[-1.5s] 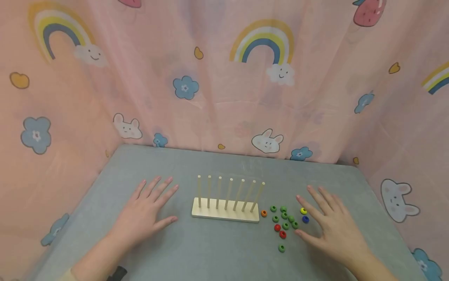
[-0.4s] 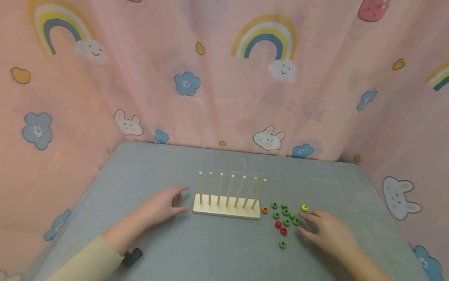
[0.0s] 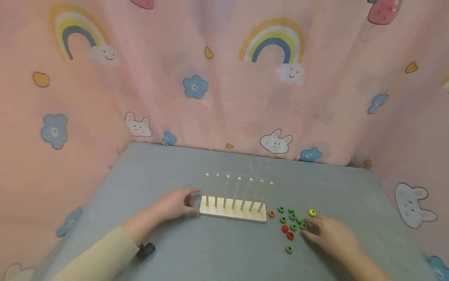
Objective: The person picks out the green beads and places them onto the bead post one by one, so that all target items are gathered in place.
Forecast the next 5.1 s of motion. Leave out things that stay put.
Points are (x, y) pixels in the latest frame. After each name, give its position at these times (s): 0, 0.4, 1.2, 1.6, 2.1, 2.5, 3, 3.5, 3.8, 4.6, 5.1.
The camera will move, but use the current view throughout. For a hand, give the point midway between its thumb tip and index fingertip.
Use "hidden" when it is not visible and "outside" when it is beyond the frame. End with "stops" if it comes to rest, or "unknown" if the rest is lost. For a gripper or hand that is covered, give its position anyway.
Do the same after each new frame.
green wooden bead: (304, 226) (304, 225) (306, 212) (289, 193) (277, 183) (273, 182) (270, 185) (265, 196) (261, 203) (259, 210) (258, 210)
right hand: (307, 228) (309, 230) (309, 215) (293, 194) (283, 185) (277, 184) (275, 186) (272, 201) (268, 207) (265, 213) (274, 211)

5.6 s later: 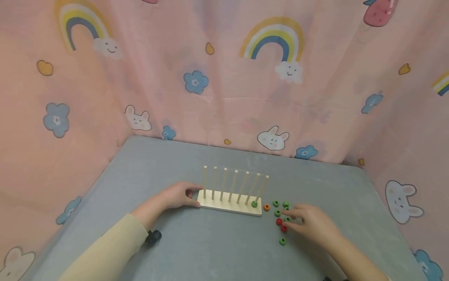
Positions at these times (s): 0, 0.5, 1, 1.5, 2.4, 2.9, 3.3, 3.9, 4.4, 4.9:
green wooden bead: (283, 241) (283, 241) (283, 241) (283, 237) (281, 200) (273, 180) (270, 176) (267, 177) (262, 186) (257, 197)
right hand: (287, 219) (288, 236) (285, 243) (285, 239) (283, 202) (278, 182) (275, 178) (271, 179) (269, 191) (263, 200)

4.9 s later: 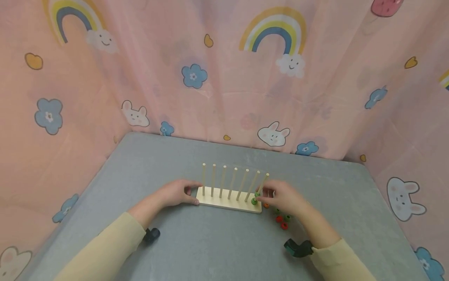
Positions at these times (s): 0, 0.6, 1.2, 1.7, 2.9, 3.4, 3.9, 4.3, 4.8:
green wooden bead: hidden hidden hidden hidden (295, 211) (297, 209) (292, 197) (282, 183) (272, 169)
right hand: (263, 198) (259, 201) (270, 202) (295, 205) (300, 214) (302, 212) (298, 198) (286, 185) (277, 172)

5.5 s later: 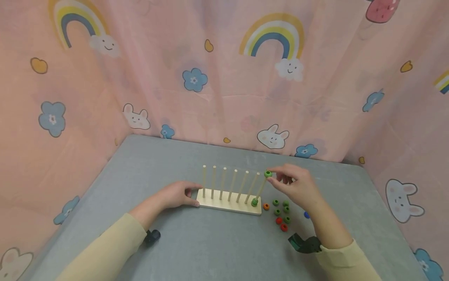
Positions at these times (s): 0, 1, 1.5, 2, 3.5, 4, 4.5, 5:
green wooden bead: (268, 174) (262, 187) (257, 197) stops
green wooden bead: (286, 220) (286, 220) (286, 220) (286, 220) (286, 220) (287, 218) (288, 217) (288, 208)
right hand: (273, 176) (268, 191) (264, 200) (263, 202) (293, 216) (291, 220) (292, 218) (292, 209)

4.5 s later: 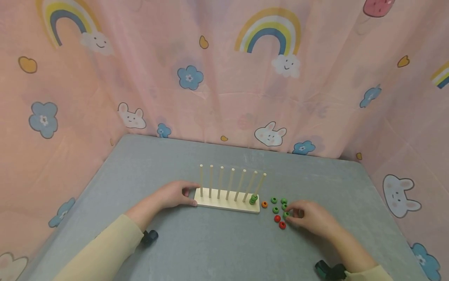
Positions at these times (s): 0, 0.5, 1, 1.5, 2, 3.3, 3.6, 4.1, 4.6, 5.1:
green wooden bead: (286, 215) (286, 206) (279, 191) (272, 174) (268, 172) (258, 188) (255, 193) stops
right hand: (290, 215) (290, 207) (284, 194) (278, 176) (273, 174) (265, 193) (263, 197) (262, 197) (272, 195) (290, 202)

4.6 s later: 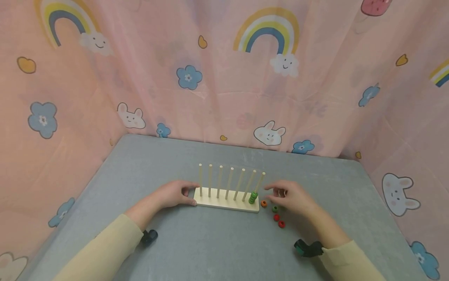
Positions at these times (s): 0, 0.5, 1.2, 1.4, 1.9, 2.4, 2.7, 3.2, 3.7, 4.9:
green wooden bead: (284, 206) (284, 206) (284, 206) (284, 205) (284, 204) (285, 199) (283, 193) (276, 181) (269, 172) (261, 180)
right hand: (271, 194) (290, 201) (291, 206) (289, 207) (290, 207) (290, 201) (288, 194) (282, 182) (275, 174) (267, 182)

